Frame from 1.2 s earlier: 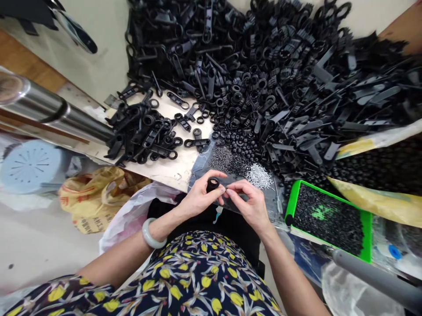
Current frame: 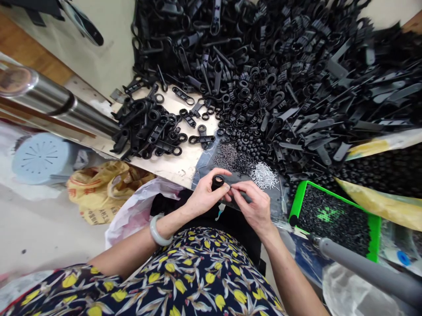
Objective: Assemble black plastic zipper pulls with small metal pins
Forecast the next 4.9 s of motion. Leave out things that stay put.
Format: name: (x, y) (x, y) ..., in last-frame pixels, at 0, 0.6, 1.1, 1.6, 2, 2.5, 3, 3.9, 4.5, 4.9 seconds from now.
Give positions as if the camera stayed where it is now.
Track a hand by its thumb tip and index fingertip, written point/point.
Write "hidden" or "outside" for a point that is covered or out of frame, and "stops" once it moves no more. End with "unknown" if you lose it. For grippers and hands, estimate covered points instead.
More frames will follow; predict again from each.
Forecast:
black plastic zipper pull with ring: (218, 183) (218, 182) (218, 181) (218, 182) (219, 179) (218, 178) (220, 180) (228, 188) stops
left hand: (231, 186)/(231, 176) (234, 185)/(231, 173) (233, 186)/(231, 174) (233, 186)/(230, 172) (234, 181)/(230, 166) (236, 183)/(230, 169) (238, 184)/(234, 172) (237, 203)/(236, 184) (232, 200)/(230, 190) (231, 199)/(230, 190)

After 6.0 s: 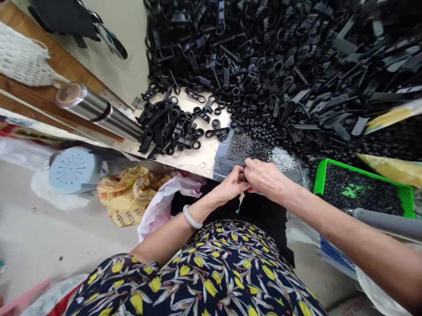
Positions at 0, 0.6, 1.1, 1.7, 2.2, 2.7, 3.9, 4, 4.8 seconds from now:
black plastic zipper pull with ring: (243, 176) (245, 177) (247, 177) (250, 171) (255, 170) (258, 172) (247, 166) (247, 167) (253, 169)
flat black plastic cover piece: hidden hidden hidden (316, 118) (258, 178) (260, 185) hidden hidden hidden
left hand: (257, 184)/(246, 175) (254, 191)/(248, 177) (259, 180)/(249, 174) (256, 172)/(254, 165) (259, 167)/(260, 166) (266, 171)/(263, 170) (256, 169)/(252, 165) (255, 169)/(251, 165) (260, 179)/(263, 166)
right hand: (243, 180)/(246, 177) (247, 180)/(243, 178) (263, 169)/(260, 170) (325, 122)/(317, 118) (264, 185)/(259, 177) (265, 190)/(264, 181) (249, 180)/(250, 183) (248, 179)/(250, 182) (254, 170)/(252, 163)

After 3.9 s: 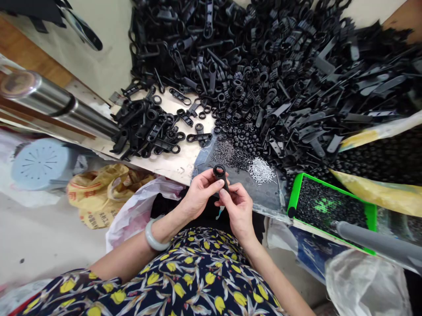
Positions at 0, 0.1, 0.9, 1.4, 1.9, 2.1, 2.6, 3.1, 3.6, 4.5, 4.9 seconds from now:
black plastic zipper pull with ring: (222, 177) (221, 178) (227, 180) (226, 178) (228, 184) (228, 184) (231, 192) (230, 196) (234, 191) (227, 187) (225, 189)
left hand: (227, 181)/(226, 177) (227, 182)/(226, 177) (232, 193)/(238, 178) (223, 187)/(229, 173) (227, 193)/(234, 182) (226, 194)/(233, 184) (230, 210)/(238, 192) (233, 209)/(236, 197) (234, 202)/(241, 190) (231, 200)/(231, 179) (224, 182)/(216, 189)
right hand: (222, 192)/(224, 195) (221, 191)/(224, 194) (228, 182)/(228, 174) (223, 183)/(225, 170) (220, 190)/(221, 173) (221, 191)/(220, 175) (224, 200)/(221, 182) (224, 203)/(222, 186) (227, 197)/(224, 181) (228, 188)/(226, 177) (228, 197)/(228, 204)

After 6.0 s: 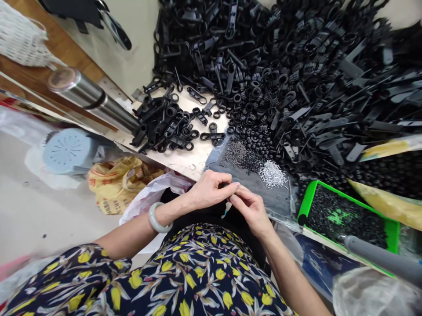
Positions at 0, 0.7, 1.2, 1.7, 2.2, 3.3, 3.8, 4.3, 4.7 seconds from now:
black plastic zipper pull with ring: (241, 184) (246, 170) (247, 170) (249, 171) (253, 174) (253, 189) (231, 171) (240, 178) (250, 183)
left hand: (239, 184)/(222, 193) (245, 172)/(249, 171) (244, 173)/(248, 173) (247, 174)/(249, 174) (251, 180)/(260, 175) (256, 195)/(258, 189) (238, 161)/(242, 160) (232, 161)/(236, 150) (294, 173)/(287, 175)
right hand: (231, 196)/(225, 194) (246, 177)/(247, 167) (249, 176)/(248, 166) (248, 178)/(247, 168) (251, 178)/(249, 166) (246, 191)/(244, 179) (245, 183)/(237, 173) (253, 191)/(243, 185) (258, 198)/(249, 190)

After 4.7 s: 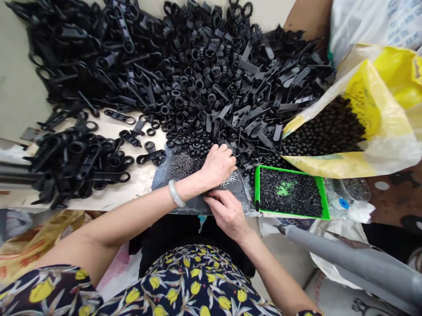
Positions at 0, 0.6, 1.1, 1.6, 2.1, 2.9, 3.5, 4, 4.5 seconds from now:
black plastic zipper pull with ring: (202, 191) (215, 192) hidden hidden hidden (212, 193) stops
gray electric screwdriver: (359, 268) (359, 268) (359, 268) (359, 268) (359, 268) (359, 268) (259, 207) (242, 199) (246, 197)
left hand: (237, 166)/(232, 170) (220, 176)/(225, 171) (212, 198)/(218, 195) (212, 198)/(217, 197) (211, 197)/(216, 193) (212, 197)/(215, 192) (212, 197)/(214, 197) stops
right hand: (212, 203)/(202, 198) (231, 190)/(226, 188) (225, 192)/(223, 193) (218, 193)/(216, 193) (219, 197)/(214, 195) (290, 236)/(289, 228) (226, 196)/(239, 186) (214, 189)/(223, 182) (213, 192)/(222, 183)

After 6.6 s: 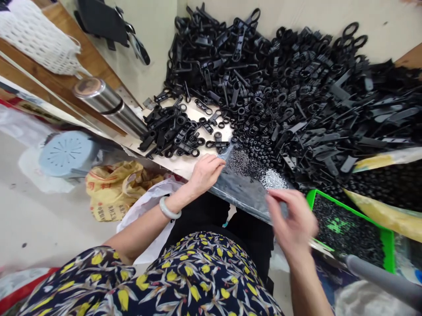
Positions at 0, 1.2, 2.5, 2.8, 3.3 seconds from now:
left hand: (225, 167)/(227, 168) (249, 181)/(248, 187) (249, 183)/(245, 188) (250, 183)/(246, 188) (239, 171)/(241, 173)
right hand: (269, 201)/(267, 195) (250, 183)/(247, 183) (249, 190)/(247, 184) (249, 189)/(248, 184) (253, 187)/(252, 183)

